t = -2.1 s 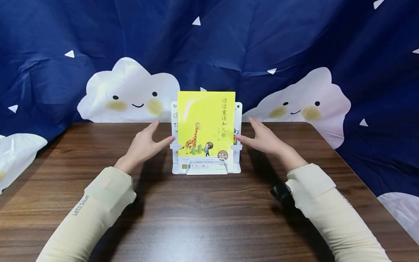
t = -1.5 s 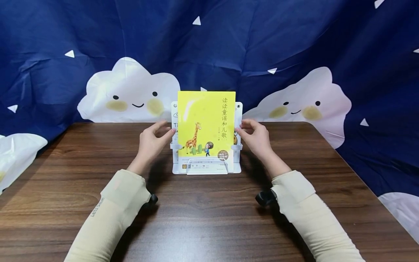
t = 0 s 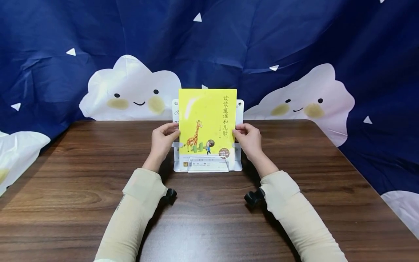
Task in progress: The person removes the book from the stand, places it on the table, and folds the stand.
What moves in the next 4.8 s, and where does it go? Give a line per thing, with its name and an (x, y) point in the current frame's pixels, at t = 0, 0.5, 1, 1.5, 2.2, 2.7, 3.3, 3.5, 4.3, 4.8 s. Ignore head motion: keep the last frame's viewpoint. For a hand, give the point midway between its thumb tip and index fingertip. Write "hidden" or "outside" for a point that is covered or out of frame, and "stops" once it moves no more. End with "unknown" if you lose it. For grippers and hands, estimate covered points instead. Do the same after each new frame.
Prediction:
yellow children's book: (208, 127) (207, 127) (207, 124) (208, 116) (212, 100) (211, 103) (198, 108) (191, 112) (155, 130) (133, 144)
left hand: (184, 128) (185, 128) (184, 123) (184, 117) (185, 102) (184, 100) (171, 103) (164, 107) (127, 123) (109, 139)
right hand: (239, 130) (239, 129) (239, 125) (242, 116) (245, 101) (246, 97) (233, 99) (226, 100) (190, 116) (169, 129)

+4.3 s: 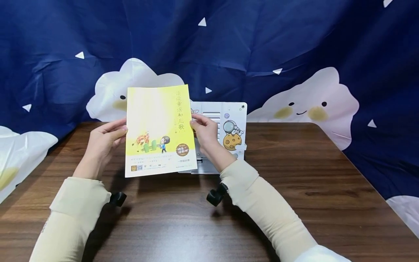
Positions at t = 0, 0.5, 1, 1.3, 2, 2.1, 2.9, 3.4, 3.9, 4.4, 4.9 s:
yellow children's book: (160, 131) (137, 145) (128, 156) (128, 160) (134, 164) (134, 164) (132, 165) stops
left hand: (132, 124) (115, 140) (109, 150) (110, 152) (116, 157) (115, 158) (111, 156) (109, 150) (113, 135) (129, 122) (141, 113)
right hand: (194, 118) (173, 131) (163, 144) (163, 149) (165, 156) (165, 156) (164, 157) (160, 153) (159, 141) (177, 124) (202, 115)

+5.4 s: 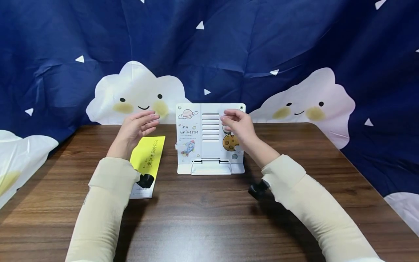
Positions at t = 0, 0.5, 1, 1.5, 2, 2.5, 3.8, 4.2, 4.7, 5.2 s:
left hand: (160, 113) (169, 120) (176, 127) (184, 132) (186, 135) (184, 137) (186, 148) (188, 152) (191, 159) (196, 166)
right hand: (227, 115) (245, 121) (253, 128) (247, 133) (245, 136) (245, 135) (241, 129) (238, 127) (235, 126) (231, 125)

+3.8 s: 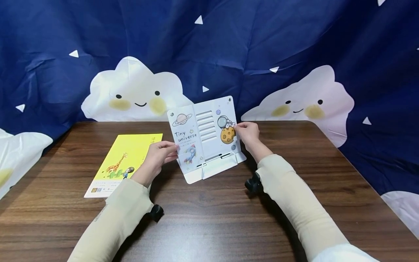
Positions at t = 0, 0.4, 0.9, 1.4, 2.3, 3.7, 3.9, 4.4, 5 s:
white folding book stand: (207, 139) (205, 140) (206, 142) (206, 144) (210, 150) (214, 152) stops
left hand: (184, 147) (185, 151) (189, 157) (194, 164) (212, 174) (233, 174) (234, 173) (237, 173) (240, 172)
right hand: (239, 127) (237, 125) (233, 124) (230, 123) (222, 122) (210, 124) (210, 123) (207, 124) (206, 125)

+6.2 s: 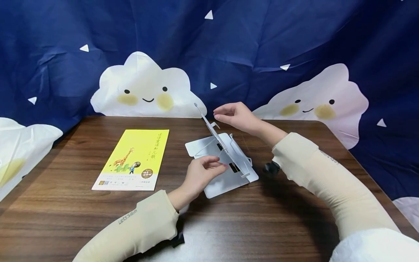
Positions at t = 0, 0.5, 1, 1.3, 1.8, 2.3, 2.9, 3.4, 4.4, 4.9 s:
left hand: (228, 163) (205, 149) (205, 146) (207, 148) (210, 157) (208, 161) stops
right hand: (219, 115) (231, 125) (240, 146) (240, 157) (239, 165) (241, 168) (241, 168) (242, 168) (251, 165) (255, 163)

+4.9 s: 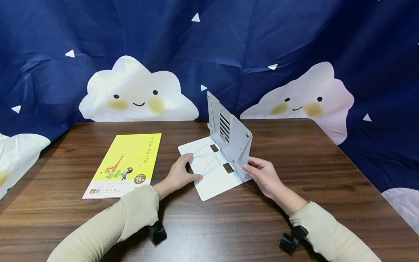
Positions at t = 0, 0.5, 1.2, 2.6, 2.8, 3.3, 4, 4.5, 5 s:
white folding book stand: (221, 150) (222, 151) (222, 150) (220, 151) (219, 151) (218, 152) (214, 154) (208, 156) (202, 159)
right hand: (247, 163) (248, 162) (247, 162) (246, 163) (245, 163) (241, 165) (233, 170) (228, 175) (223, 179)

